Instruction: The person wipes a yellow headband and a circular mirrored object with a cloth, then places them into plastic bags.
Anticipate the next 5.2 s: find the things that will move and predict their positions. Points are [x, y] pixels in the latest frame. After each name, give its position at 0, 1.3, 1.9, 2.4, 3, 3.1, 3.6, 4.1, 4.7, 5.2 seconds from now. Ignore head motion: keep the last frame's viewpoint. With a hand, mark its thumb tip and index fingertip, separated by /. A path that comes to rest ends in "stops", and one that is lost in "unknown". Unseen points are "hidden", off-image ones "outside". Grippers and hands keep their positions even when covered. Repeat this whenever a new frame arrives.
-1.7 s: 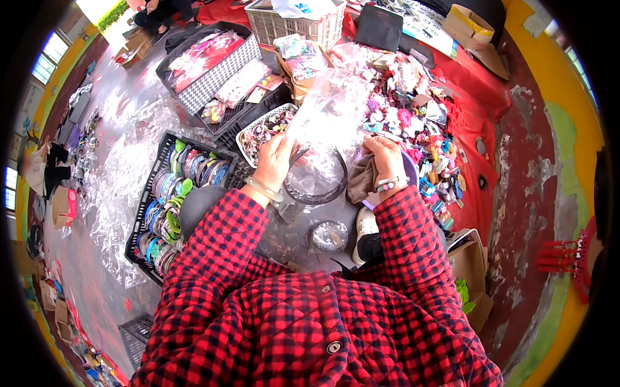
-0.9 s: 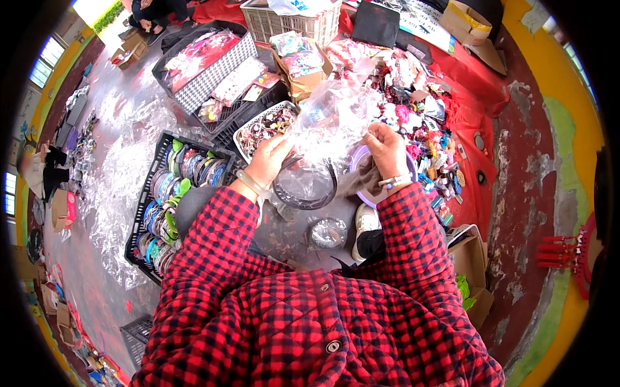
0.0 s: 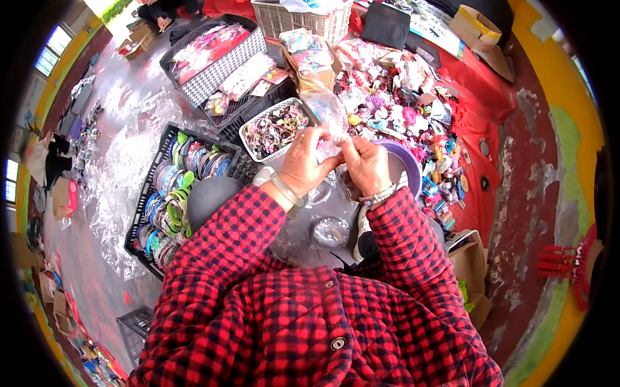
clear plastic bag: [325, 121] [313, 116] [318, 128] [341, 133] [340, 124] [332, 127] [321, 122] [315, 121] [305, 111] [293, 118]
bunch of thin dark and silver headbands: [315, 184] [297, 120] [291, 146] [290, 170] [294, 167] [290, 159] [290, 157] [295, 145] [317, 146] [317, 154]
grey-brown cloth: [349, 184] [342, 181] [371, 176] [406, 165] hidden hidden hidden [316, 195] [338, 198] [343, 197]
left hand: [338, 153]/[326, 136] [329, 144]/[335, 139] [271, 125]/[271, 121] [278, 132]/[285, 132] [290, 138]/[296, 137] [279, 127]/[285, 127] [263, 119]/[270, 122] [280, 121]/[285, 118] [292, 126]/[293, 128] [297, 128]/[302, 143]
right hand: [347, 140]/[345, 148] [354, 133]/[339, 139] [388, 119]/[380, 120] [426, 123]/[427, 120] [348, 156]/[347, 140] [353, 151]/[356, 148] [381, 130]/[381, 124] [312, 177]/[317, 158] [324, 162]/[332, 151] [326, 165]/[331, 157]

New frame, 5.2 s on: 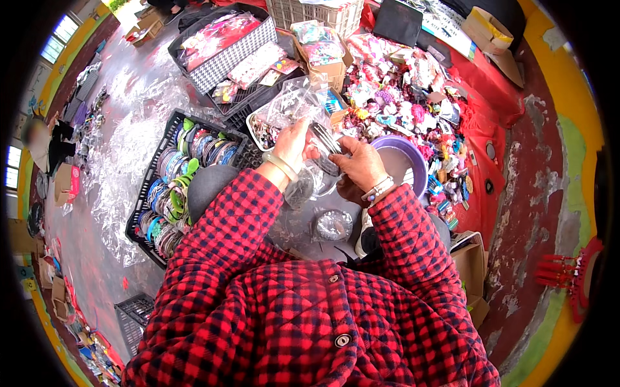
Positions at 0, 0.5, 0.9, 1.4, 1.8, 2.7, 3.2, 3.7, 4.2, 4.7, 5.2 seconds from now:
clear plastic bag: [302, 108] [315, 106] [316, 116] [315, 117] [318, 116] [313, 116] [287, 143] [233, 146] [238, 71] hidden hidden
bunch of thin dark and silver headbands: [325, 145] [334, 149] [340, 147] [336, 148] [335, 152] [348, 125] [354, 174] [327, 186] [327, 215] [324, 193] [309, 163]
grey-brown cloth: [350, 190] [350, 193] hidden hidden hidden [371, 171] [394, 180] [372, 181] [364, 179] [356, 177] [349, 174]
left hand: [306, 118]/[310, 133] [317, 129]/[319, 134] [327, 138]/[329, 144] [310, 129]/[312, 131] [316, 131]/[312, 133] [256, 103]/[255, 110] [230, 95]/[225, 99] [173, 112]/[169, 118] [166, 53]/[164, 61] [87, 162]/[85, 167] [148, 116]/[155, 113]
right hand: [334, 157]/[339, 149] [326, 157]/[343, 155] [340, 151]/[352, 152] [339, 152]/[347, 148] [350, 150]/[349, 135] [384, 128]/[380, 122] [380, 154]/[374, 146] [364, 170]/[351, 158] [321, 196]/[317, 191] [330, 180]/[326, 168] [344, 149]/[338, 134]

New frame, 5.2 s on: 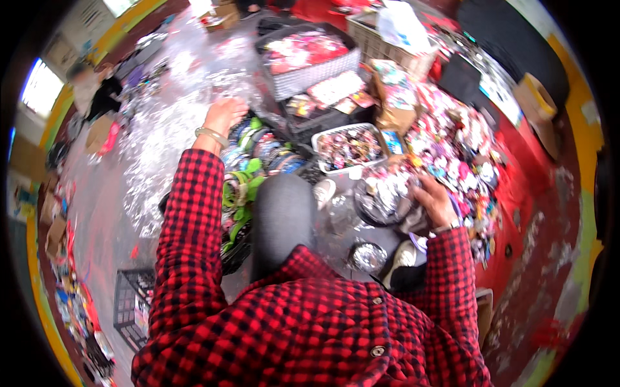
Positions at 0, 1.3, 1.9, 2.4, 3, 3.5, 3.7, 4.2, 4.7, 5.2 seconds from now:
bunch of thin dark and silver headbands: [384, 196] [390, 168] [403, 159] [409, 165] [408, 190] [410, 182] [410, 185] [405, 163] [410, 163] [378, 141]
grey-brown cloth: [415, 215] [437, 193] [416, 187] [414, 199] [437, 199] [433, 196] [433, 197] [447, 184] [416, 195] [428, 189]
left hand: [238, 103]/[244, 102] [399, 169]/[403, 165] [406, 192]/[412, 179] [413, 201]/[420, 191] [401, 223]/[405, 219] [404, 219]/[407, 216] [403, 221]/[407, 216] [405, 198]/[410, 193] [408, 199]/[416, 185] [401, 169]/[404, 166]
right hand: [418, 192]/[413, 178] [451, 182]/[444, 179] [426, 185]/[423, 168] [425, 182]/[421, 176] [458, 178]/[447, 175] [453, 178]/[445, 173] [456, 178]/[448, 173] [472, 175]/[457, 165] [422, 184]/[417, 175] [433, 179]/[429, 171]

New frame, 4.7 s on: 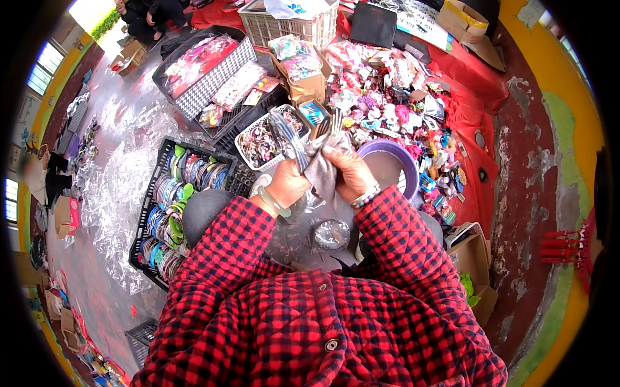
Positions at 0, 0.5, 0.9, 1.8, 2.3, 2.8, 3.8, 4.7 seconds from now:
bunch of thin dark and silver headbands: [308, 134] [264, 126] [293, 142] [286, 149] [298, 143] [290, 152] [292, 143] [282, 130]
grey-brown cloth: [325, 164] [341, 151] [316, 181] [316, 181] [319, 170] [320, 166] [318, 188] [349, 133]
left hand: [323, 170]/[327, 153] [300, 144]/[304, 138] [300, 134]/[307, 140] [283, 128]/[289, 134] [308, 145]/[314, 145] [289, 130]/[296, 131] [301, 142]/[306, 141] [281, 130]/[287, 128]
right hand: [326, 151]/[319, 143] [342, 139]/[336, 132] [310, 172]/[305, 168] [319, 193]/[307, 182] [314, 175]/[315, 173] [314, 179]/[312, 169] [314, 180]/[312, 177] [376, 131]/[350, 123]

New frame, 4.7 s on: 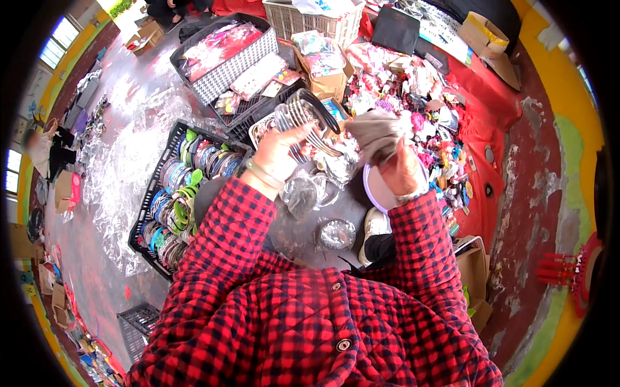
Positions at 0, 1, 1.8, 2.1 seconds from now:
bunch of thin dark and silver headbands: [308, 124] [335, 140] [327, 131] [372, 155]
grey-brown cloth: [376, 135] [339, 172] [400, 134] [343, 143]
left hand: [307, 125]/[314, 123] [314, 131]/[323, 130] [297, 121]/[301, 124] [329, 134]/[342, 143]
right hand: [403, 137]/[377, 125] [339, 181]/[362, 180] [408, 136]/[406, 123] [361, 146]/[354, 136]

